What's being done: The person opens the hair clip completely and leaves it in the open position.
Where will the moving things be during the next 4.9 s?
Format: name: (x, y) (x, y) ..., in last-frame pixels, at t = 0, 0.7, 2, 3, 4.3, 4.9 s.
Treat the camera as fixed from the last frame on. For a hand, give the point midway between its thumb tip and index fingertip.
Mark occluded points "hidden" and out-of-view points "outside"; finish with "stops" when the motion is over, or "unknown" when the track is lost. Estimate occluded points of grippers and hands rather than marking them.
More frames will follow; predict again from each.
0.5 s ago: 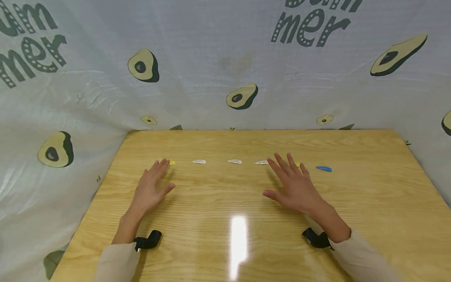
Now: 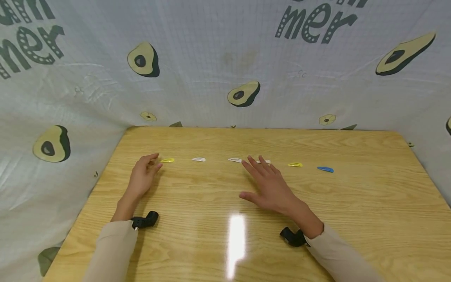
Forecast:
yellow snap hair clip: (168, 161) (169, 160) (186, 166) (211, 178) (261, 206) (266, 211)
left hand: (158, 160) (161, 161) (177, 168) (201, 180) (249, 210) (253, 215)
right hand: (239, 177) (208, 185) (186, 169) (210, 181) (261, 210) (265, 215)

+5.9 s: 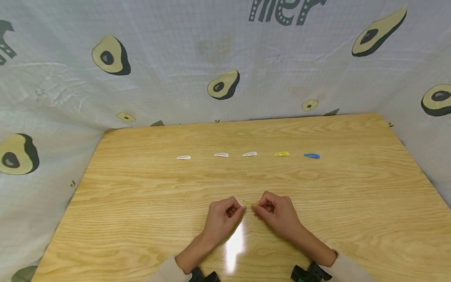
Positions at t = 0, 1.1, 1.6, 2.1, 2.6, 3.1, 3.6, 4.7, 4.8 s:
yellow snap hair clip: (250, 205) (231, 196) (207, 187) (186, 182) (172, 176) (163, 172) (159, 167) (155, 160) (155, 160)
left hand: (241, 210) (223, 198) (197, 190) (178, 183) (163, 178) (155, 174) (150, 166) (146, 160) (146, 160)
right hand: (252, 209) (235, 200) (209, 191) (188, 183) (174, 178) (166, 175) (161, 168) (158, 162) (158, 162)

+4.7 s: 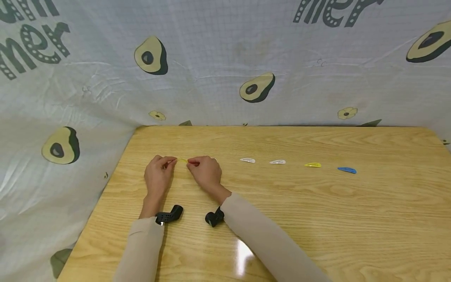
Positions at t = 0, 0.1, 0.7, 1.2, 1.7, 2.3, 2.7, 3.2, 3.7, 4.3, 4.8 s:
white snap hair clip: (211, 162) (211, 162) (211, 162) (210, 161) (208, 160) (210, 160) (210, 161) (210, 162) (212, 166) (226, 171) (244, 181)
left hand: (173, 159) (173, 159) (170, 159) (175, 153) (200, 157) (203, 160) (203, 160) (202, 160) (203, 164) (216, 171) (233, 182)
right hand: (184, 162) (184, 162) (184, 164) (197, 158) (210, 157) (210, 160) (210, 162) (211, 164) (212, 167) (225, 172) (242, 181)

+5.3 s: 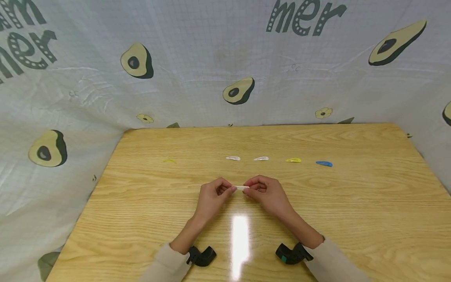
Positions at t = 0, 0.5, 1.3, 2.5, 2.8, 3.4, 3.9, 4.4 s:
white snap hair clip: (241, 187) (258, 197) (264, 204) stops
left hand: (232, 190) (249, 198) (255, 206) (253, 209) stops
right hand: (241, 189) (258, 197) (266, 205) stops

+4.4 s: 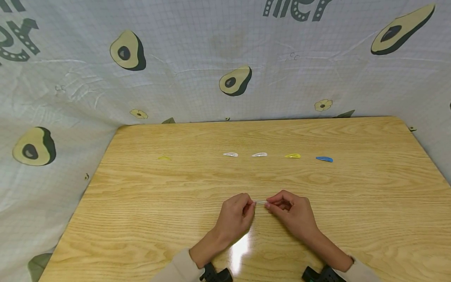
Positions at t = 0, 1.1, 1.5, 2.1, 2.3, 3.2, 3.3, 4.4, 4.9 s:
white snap hair clip: (261, 202) (262, 203) (262, 203) (261, 202) (261, 200) (230, 180) (225, 177) (201, 159) (197, 156)
left hand: (250, 207) (251, 209) (251, 208) (252, 209) (252, 205) (221, 182) (216, 179) (191, 159) (188, 158)
right hand: (264, 204) (266, 203) (266, 203) (265, 202) (265, 200) (233, 183) (228, 180) (203, 162) (200, 157)

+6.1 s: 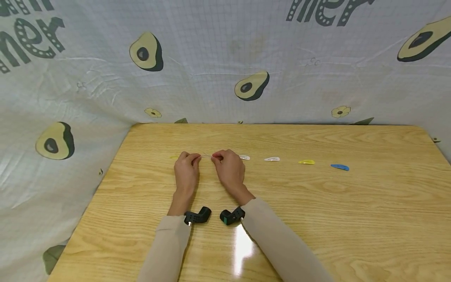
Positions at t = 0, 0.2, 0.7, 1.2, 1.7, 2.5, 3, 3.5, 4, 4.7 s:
white snap hair clip: (244, 157) (244, 157) (244, 157) (244, 157) (244, 157) (244, 158) (243, 159) (242, 162) (244, 165) (256, 177)
left hand: (198, 157) (197, 157) (197, 154) (212, 156) (231, 159) (234, 158) (234, 157) (234, 158) (235, 162) (245, 175)
right hand: (209, 156) (209, 157) (211, 157) (227, 155) (242, 156) (244, 157) (243, 160) (243, 163) (244, 166) (258, 177)

